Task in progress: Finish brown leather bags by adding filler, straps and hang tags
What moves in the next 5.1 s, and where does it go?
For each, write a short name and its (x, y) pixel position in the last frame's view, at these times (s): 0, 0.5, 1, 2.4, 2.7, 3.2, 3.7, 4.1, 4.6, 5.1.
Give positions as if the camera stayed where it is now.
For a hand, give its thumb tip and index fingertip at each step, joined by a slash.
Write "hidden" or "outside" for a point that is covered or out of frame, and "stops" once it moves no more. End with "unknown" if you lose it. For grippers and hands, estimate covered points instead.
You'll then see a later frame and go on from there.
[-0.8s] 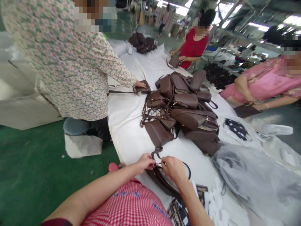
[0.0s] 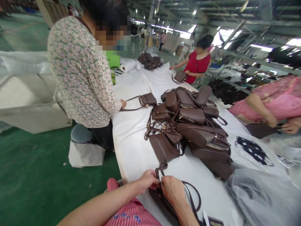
brown leather bag with strap: (164, 202) (164, 203) (160, 199) (159, 197) (156, 197) (157, 201) (162, 200) (161, 199) (159, 196) (162, 198)
left hand: (159, 184)/(157, 178) (160, 183)/(157, 178) (159, 183)/(156, 178) (157, 187)/(158, 179) (158, 188)/(157, 180) (150, 184)/(154, 179) (150, 175)/(154, 171) (153, 176)/(151, 175) (152, 175)/(150, 176) (156, 182)/(155, 181)
right hand: (165, 181)/(164, 185) (167, 181)/(165, 186) (164, 184)/(161, 186) (164, 181)/(161, 183) (164, 183)/(159, 185) (161, 183)/(153, 180) (154, 178)/(152, 181) (155, 175)/(153, 181) (156, 175)/(154, 181) (159, 178)/(154, 178)

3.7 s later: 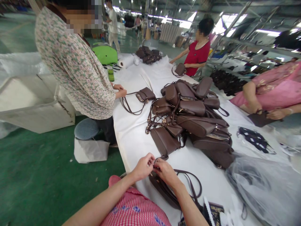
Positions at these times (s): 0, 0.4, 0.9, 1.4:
left hand: (151, 166)/(155, 162) (154, 167)/(152, 166) (153, 166)/(152, 167) (157, 172)/(156, 171)

